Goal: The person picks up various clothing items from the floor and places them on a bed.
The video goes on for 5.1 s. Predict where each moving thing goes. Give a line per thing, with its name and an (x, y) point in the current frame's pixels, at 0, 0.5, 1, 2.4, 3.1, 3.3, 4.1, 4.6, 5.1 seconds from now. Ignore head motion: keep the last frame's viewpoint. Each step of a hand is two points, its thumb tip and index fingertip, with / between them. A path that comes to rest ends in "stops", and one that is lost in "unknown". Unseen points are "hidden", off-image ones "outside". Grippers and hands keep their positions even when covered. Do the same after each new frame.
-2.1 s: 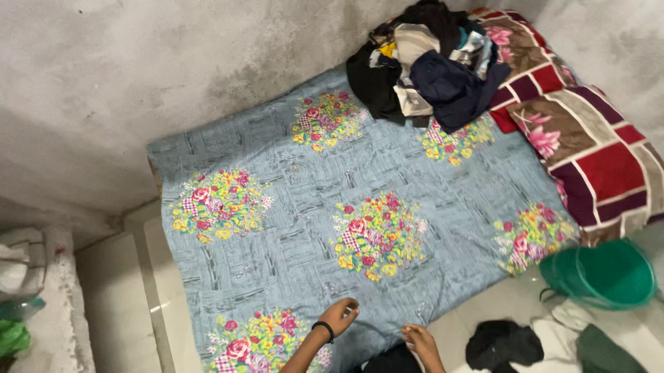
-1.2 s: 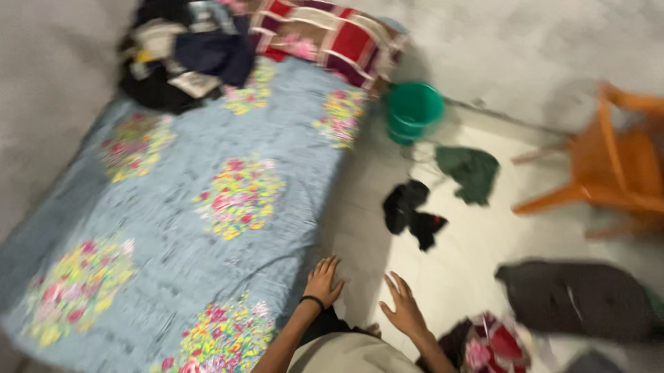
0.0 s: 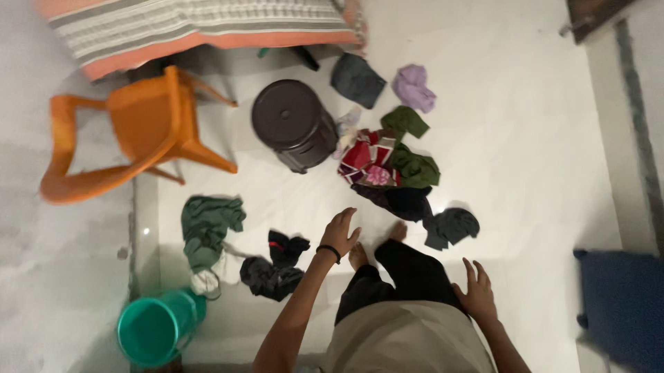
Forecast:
red, white and brown patterned cloth: (368, 159) (368, 159) (368, 159) (387, 171) (442, 182) (447, 181) (493, 250) (456, 332) outside
left hand: (359, 229)/(354, 209) (380, 194)/(377, 170) (359, 174)/(369, 147) (377, 186)/(389, 172) (430, 173)/(443, 165) (441, 165)/(459, 159) (475, 220)/(524, 221) (475, 310)/(499, 325) outside
right hand: (451, 283)/(464, 255) (432, 228)/(448, 203) (402, 190)/(408, 166) (390, 194)/(399, 176) (451, 205)/(477, 172) (461, 211)/(471, 187) (474, 291)/(505, 285) (416, 349)/(452, 368) outside

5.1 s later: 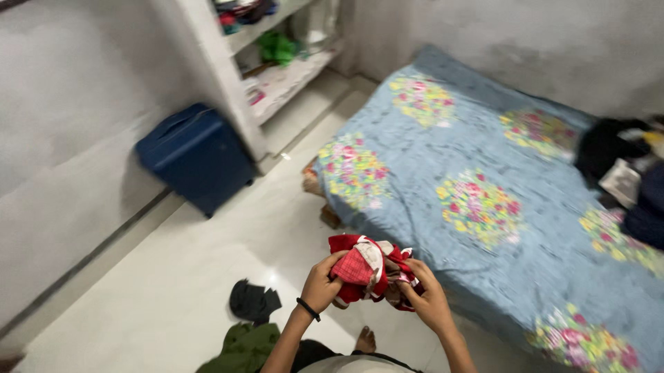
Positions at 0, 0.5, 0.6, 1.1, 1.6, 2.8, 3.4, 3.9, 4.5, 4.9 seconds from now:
red, white and brown patterned cloth: (369, 269) (417, 265) (423, 259) (463, 241) (504, 231) (527, 209) (541, 206) (533, 207) (520, 227) (599, 203)
left hand: (344, 272)/(349, 251) (405, 245)/(413, 229) (411, 235)/(423, 220) (462, 202)/(478, 192) (516, 194)/(527, 184) (553, 173)/(561, 162) (577, 169)/(589, 155) (572, 179)/(572, 171) (526, 194)/(534, 190) (632, 156)/(637, 147)
right hand: (403, 283)/(404, 263) (455, 276)/(461, 260) (461, 266)/(467, 253) (508, 244)/(520, 234) (564, 226)/(573, 216) (582, 199)/(586, 195) (610, 186)/(613, 180) (591, 194)/(593, 191) (580, 214)/(582, 210) outside

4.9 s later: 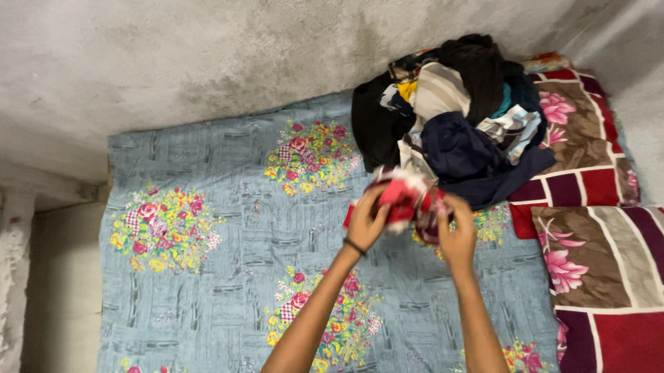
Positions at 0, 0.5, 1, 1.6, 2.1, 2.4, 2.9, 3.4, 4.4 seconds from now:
red, white and brown patterned cloth: (406, 204) (409, 161) stops
left hand: (388, 204)/(386, 186) (344, 312)/(327, 282) outside outside outside outside outside outside outside
right hand: (440, 207)/(444, 198) (425, 290)/(438, 272) (347, 367)/(342, 340) outside outside outside outside outside outside

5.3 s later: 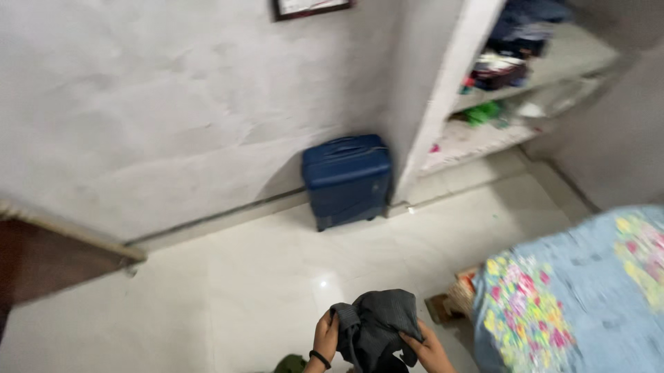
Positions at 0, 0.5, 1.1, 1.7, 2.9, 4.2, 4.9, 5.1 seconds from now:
dark grey ribbed garment: (376, 327) (434, 362) outside outside outside stops
left hand: (338, 309)/(344, 308) (406, 336)/(416, 341) outside outside outside outside outside outside
right hand: (402, 332)/(402, 316) outside/(466, 370) outside outside outside outside outside outside

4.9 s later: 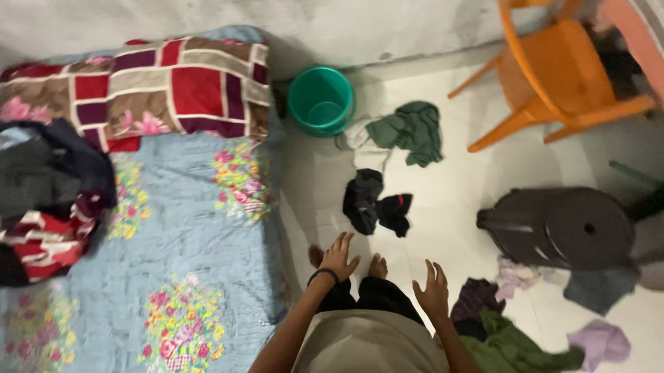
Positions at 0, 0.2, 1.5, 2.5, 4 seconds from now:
black garment with red stripe: (394, 213) (394, 213) (394, 213) (400, 222) (130, 228)
left hand: (358, 259)/(350, 233) (369, 267)/(365, 242) (377, 227)/(391, 207) (382, 234)/(381, 226) (139, 263)/(140, 270)
right hand: (411, 281)/(427, 256) (421, 291)/(438, 267) (394, 240)/(412, 223) (416, 253)/(422, 234) (181, 189)/(150, 185)

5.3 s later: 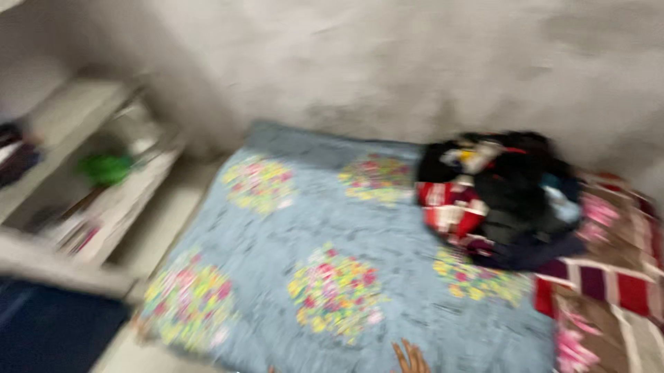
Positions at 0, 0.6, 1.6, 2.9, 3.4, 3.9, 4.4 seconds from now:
left hand: (313, 363)/(303, 338) outside outside outside outside outside outside
right hand: (394, 369)/(395, 336) outside outside outside outside outside outside

